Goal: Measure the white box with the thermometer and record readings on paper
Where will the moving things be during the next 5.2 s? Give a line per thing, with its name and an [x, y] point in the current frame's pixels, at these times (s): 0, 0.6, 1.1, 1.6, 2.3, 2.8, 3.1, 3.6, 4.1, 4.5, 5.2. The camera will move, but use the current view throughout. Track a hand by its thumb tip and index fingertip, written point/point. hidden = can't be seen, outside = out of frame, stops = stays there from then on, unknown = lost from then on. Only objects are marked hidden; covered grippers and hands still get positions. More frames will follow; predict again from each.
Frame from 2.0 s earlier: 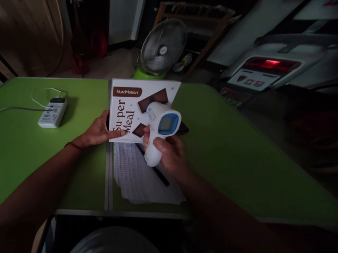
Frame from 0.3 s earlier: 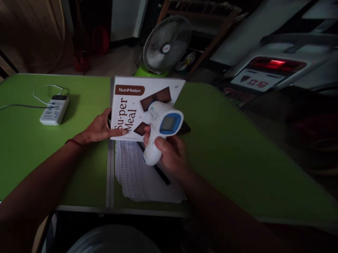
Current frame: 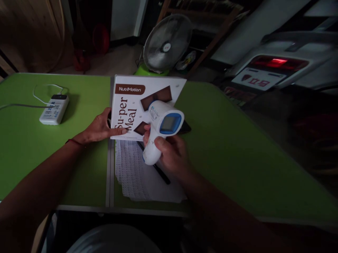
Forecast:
white Super Meal box: [144, 106] [137, 99] [135, 99] [138, 99] stops
white and blue infrared thermometer: [161, 127] [153, 127] [160, 136] [163, 138] stops
black pen: [156, 167] [156, 167] [156, 167] [146, 142] [167, 148] [161, 145] stops
left hand: [127, 133]/[120, 113] [124, 125]/[117, 109] [120, 124]/[113, 105] [122, 137]/[111, 108] [126, 140]/[111, 110] stops
right hand: [148, 135]/[143, 133] [145, 141]/[147, 133] [159, 143]/[162, 137] [146, 145]/[135, 137] [145, 136]/[137, 139] [138, 143]/[139, 145] [136, 144]/[138, 146] [138, 143]/[140, 146] stops

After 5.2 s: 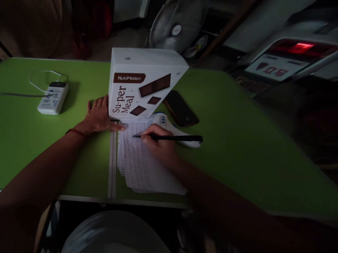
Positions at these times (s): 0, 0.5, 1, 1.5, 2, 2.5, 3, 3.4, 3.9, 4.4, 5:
white and blue infrared thermometer: [172, 129] [172, 129] [172, 129] [172, 129] [172, 129] [172, 129] [172, 129] [172, 129] [172, 129] [165, 127] [195, 108]
black pen: [168, 138] [168, 139] [168, 138] [173, 137] [174, 138] [168, 139] [168, 140] [171, 140] [165, 146] [143, 158] [143, 158]
left hand: [128, 132]/[113, 100] [128, 132]/[114, 100] [127, 132]/[113, 100] [127, 132]/[113, 99] [127, 132]/[112, 99] [128, 131]/[113, 99] [127, 132]/[112, 98] [128, 132]/[115, 98] [128, 132]/[114, 98] [127, 115]/[117, 88] [129, 111]/[116, 100]
right hand: [142, 136]/[145, 139] [141, 137]/[144, 140] [141, 137]/[145, 141] [145, 135]/[147, 138] [144, 137]/[146, 139] [141, 138]/[144, 141] [141, 139]/[143, 142] [142, 138]/[145, 141] [144, 136]/[139, 140] [167, 135]/[164, 128] [161, 128]/[161, 126]

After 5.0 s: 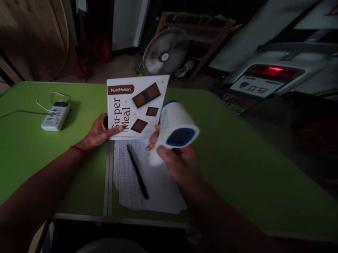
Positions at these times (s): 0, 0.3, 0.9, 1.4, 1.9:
white Super Meal box: [136, 107] [139, 114] stops
white and blue infrared thermometer: [170, 132] [155, 135] [151, 130] [149, 131] [148, 131]
left hand: [124, 128]/[114, 117] [126, 136]/[117, 120] [125, 135]/[120, 121] stops
right hand: [151, 145]/[153, 143] [143, 143]/[140, 145] [140, 140]/[139, 141] [137, 140]/[133, 134] [137, 140]/[134, 137]

